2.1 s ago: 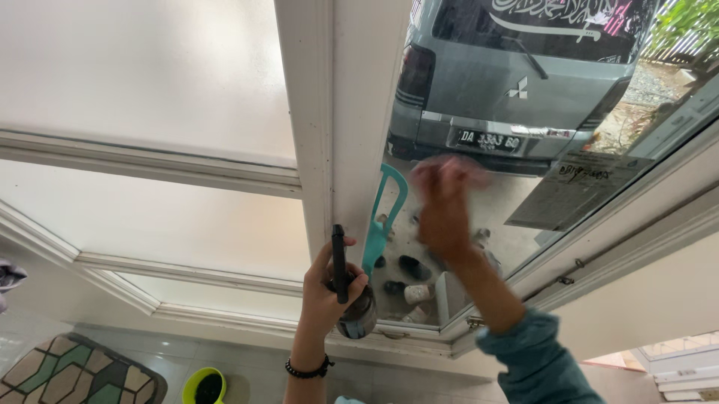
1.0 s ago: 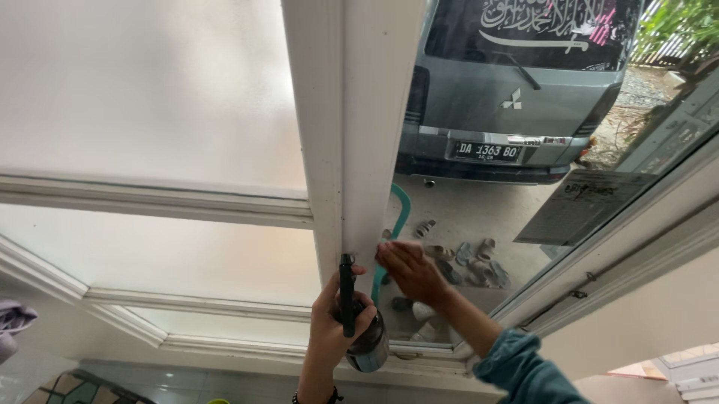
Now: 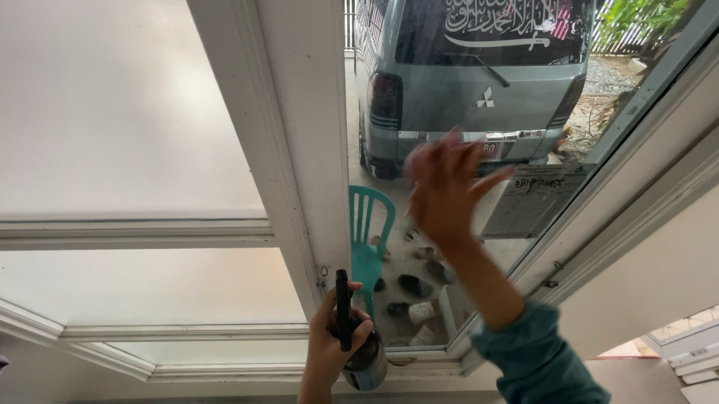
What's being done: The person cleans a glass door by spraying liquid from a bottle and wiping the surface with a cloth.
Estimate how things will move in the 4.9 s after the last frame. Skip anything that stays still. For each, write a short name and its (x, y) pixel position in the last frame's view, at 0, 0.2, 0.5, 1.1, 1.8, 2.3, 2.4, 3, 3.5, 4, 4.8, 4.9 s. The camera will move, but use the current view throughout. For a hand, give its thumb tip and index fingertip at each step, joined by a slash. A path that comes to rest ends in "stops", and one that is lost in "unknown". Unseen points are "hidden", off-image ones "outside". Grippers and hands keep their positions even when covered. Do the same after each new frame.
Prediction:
translucent spray bottle with black trigger: (358, 348) (358, 347) (364, 351) (372, 356) (393, 357) (400, 348) (406, 339) (399, 336) (423, 317) (423, 301) (371, 274) (374, 273)
small reddish-pink cloth: (436, 160) (510, 94) (412, 259) (511, 171) (596, 98) (498, 244) (523, 204) (460, 262) (558, 133) (546, 111) (639, 72) (513, 83)
left hand: (372, 324)/(358, 286) (372, 322)/(359, 284) (374, 327)/(362, 288) (384, 330)/(371, 295) (405, 335)/(393, 297) (414, 325)/(399, 287) (421, 320)/(405, 280) (416, 320)/(402, 281) (442, 298)/(425, 255) (444, 279)/(430, 238) (387, 248)/(372, 210) (388, 248)/(374, 210)
right hand: (419, 182)/(437, 147) (471, 130)/(512, 79) (398, 260)/(395, 244) (484, 171)/(504, 155) (557, 132)/(596, 90) (474, 248)/(500, 230) (495, 213)/(525, 188) (442, 264)/(447, 245) (515, 157)/(537, 124) (498, 141)/(526, 99) (550, 80)/(590, 32) (477, 113)/(494, 75)

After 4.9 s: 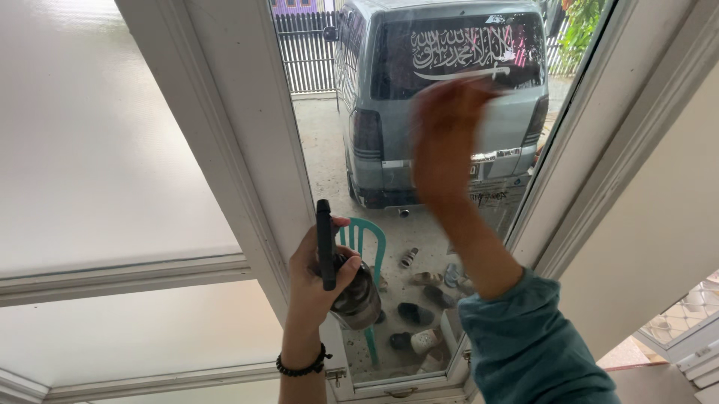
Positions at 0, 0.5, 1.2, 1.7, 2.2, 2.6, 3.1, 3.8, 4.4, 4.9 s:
translucent spray bottle with black trigger: (348, 284) (347, 280) (344, 289) (329, 267) (299, 201) (320, 230) (325, 226) (315, 165) (295, 172) (297, 180)
small reddish-pink cloth: (452, 99) (420, 105) (426, 95) (397, 61) (369, 88) (391, 94) outside (367, 22) outside (336, 79)
left hand: (360, 258)/(344, 223) (363, 255)/(348, 219) (359, 260)/(347, 224) (344, 234)/(328, 198) (304, 160)/(306, 128) (331, 176)/(342, 149) (327, 137)/(349, 126) (301, 68)/(319, 62) (269, 64)/(296, 58) (272, 90)/(290, 74)
right hand: (426, 127)/(434, 94) (424, 119)/(421, 91) (396, 120)/(399, 96) (373, 96)/(367, 65) (366, 122)/(353, 97) (383, 127)/(373, 103) (478, 38)/outside (373, 34)/(356, 9) outside (346, 109)/(314, 98)

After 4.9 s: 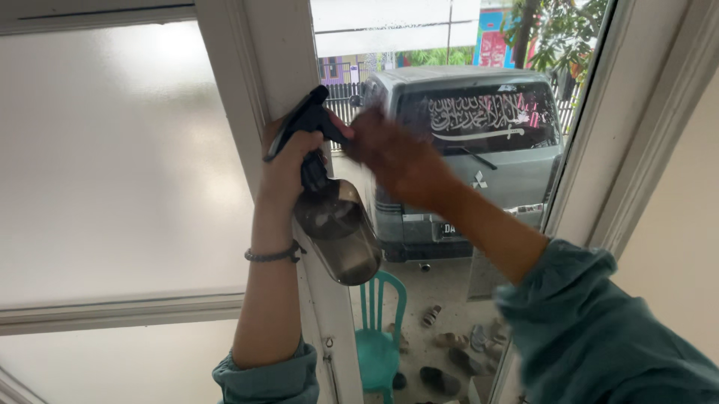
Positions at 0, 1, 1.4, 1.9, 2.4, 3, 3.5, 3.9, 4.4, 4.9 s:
translucent spray bottle with black trigger: (331, 209) (323, 226) (322, 226) (327, 224) (325, 227) (343, 213) (336, 220) (330, 216) (336, 217) (365, 230)
small reddish-pink cloth: (368, 128) (347, 9) (365, 186) (350, 31) (529, 16) (403, 48) (377, 51) (596, 27) (535, 221) (571, 58)
left hand: (317, 135)/(332, 123) (308, 171)/(328, 150) (309, 168)/(327, 150) (315, 167)/(334, 150) (313, 167)/(326, 140) (341, 141)/(357, 135) (334, 145)/(349, 143) (324, 138)/(340, 138) (334, 148)/(350, 144) (361, 161)/(375, 154)
right hand: (375, 152)/(349, 142) (362, 38)/(345, 6) (370, 207)/(353, 185) (367, 58)/(348, 13) (443, 53)/(430, 6) (423, 86)/(401, 49) (362, 112)/(351, 72) (487, 81)/(478, 31) (471, 211)/(453, 183) (536, 139)/(551, 102)

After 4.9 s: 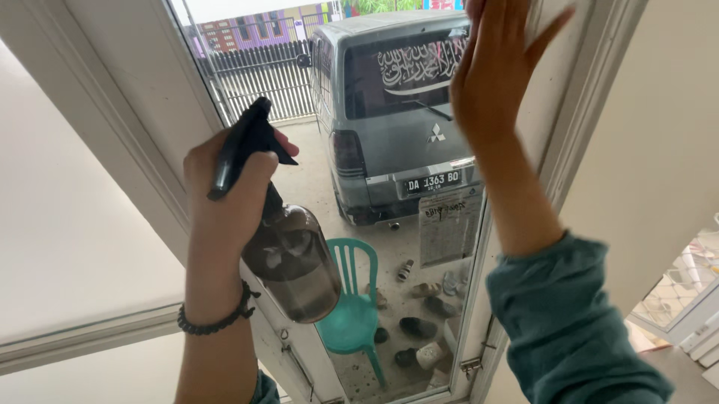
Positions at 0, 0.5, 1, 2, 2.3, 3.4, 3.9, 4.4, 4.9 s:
translucent spray bottle with black trigger: (283, 238) (320, 267) (315, 270) (294, 279) (273, 290) (225, 291) (249, 290) (262, 288) (266, 289)
small reddish-pink cloth: (489, 9) (455, 187) (402, 108) (300, 154) (427, 6) (289, 193) (272, 155) (267, 133) (277, 180)
left hand: (264, 160)/(282, 148) (310, 196)/(323, 186) (302, 203)/(314, 190) (274, 210)/(288, 197) (257, 216)/(272, 204) (212, 220)/(223, 216) (235, 218)/(246, 214) (246, 218)/(257, 212) (252, 216)/(261, 211)
right hand: (464, 102)/(474, 60) (439, 203)/(451, 172) (418, 116)/(408, 82) (313, 171)/(275, 156) (409, 46)/(401, 6) (304, 200)/(301, 206) (284, 182)/(274, 172) (279, 165)/(266, 151) (277, 204)/(260, 178)

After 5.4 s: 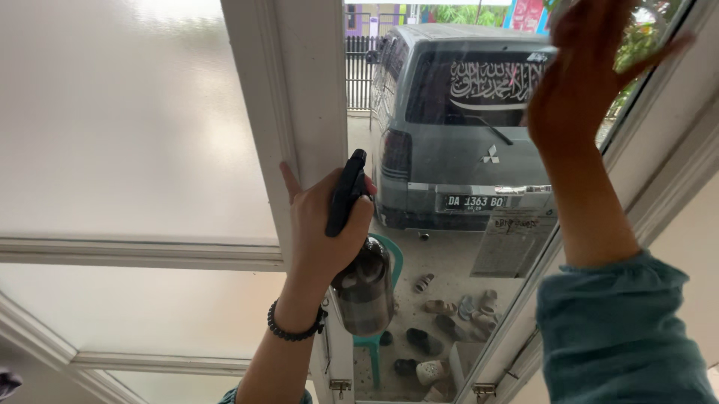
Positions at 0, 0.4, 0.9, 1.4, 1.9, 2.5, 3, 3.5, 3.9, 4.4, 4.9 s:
translucent spray bottle with black trigger: (359, 264) (368, 259) (374, 257) (381, 261) (376, 261) (380, 250) (377, 244) (374, 257) (367, 257) (353, 265) (350, 265)
small reddish-pink cloth: (584, 22) (479, 200) (597, 57) (551, 104) (570, 66) (541, 49) (456, 143) (566, 56) (517, 95) outside (595, 51)
left hand: (361, 195)/(370, 196) (366, 194)/(376, 192) (372, 189)/(380, 186) (387, 195)/(392, 196) (381, 194)/(388, 193) (389, 180)/(390, 183) (383, 174)/(385, 172) (377, 185)/(382, 180) (367, 186)/(375, 183) (360, 200)/(368, 197) (356, 202)/(367, 195)
right hand: (557, 51)/(562, 2) (462, 196)/(466, 168) (540, 97)/(579, 51) (531, 114)/(568, 80) (532, 100)/(569, 67) (514, 85)/(541, 47) (452, 159)/(463, 126) (551, 75)/(566, 33) (507, 116)/(513, 92) (510, 49)/(515, 0) (570, 87)/(569, 52)

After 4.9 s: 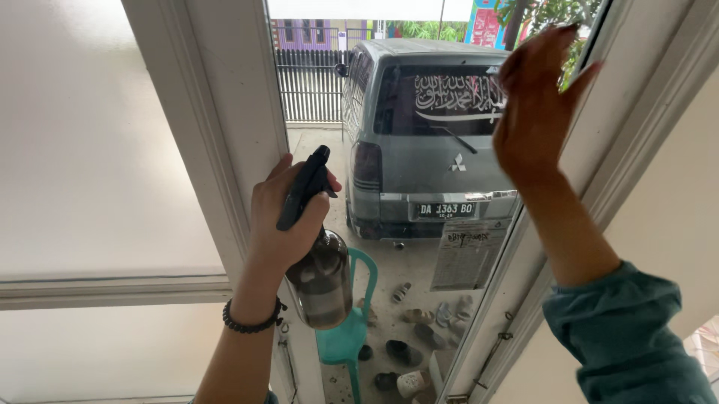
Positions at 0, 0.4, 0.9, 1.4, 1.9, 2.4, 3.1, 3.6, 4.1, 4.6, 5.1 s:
translucent spray bottle with black trigger: (316, 256) (310, 254) (381, 200) (438, 151) (441, 116) (467, 99) (288, 6) outside outside outside (292, 3)
small reddish-pink cloth: (536, 56) (360, 216) (488, 79) (491, 56) outside outside outside outside outside outside outside
left hand: (320, 193)/(331, 187) (315, 188)/(326, 185) (388, 118)/(386, 112) (470, 24)/(461, 32) outside outside outside outside unknown
right hand: (517, 89)/(514, 57) (361, 232)/(340, 213) (480, 99)/(478, 80) (485, 84)/(483, 52) (506, 23)/outside (493, 25)/outside outside outside outside outside outside

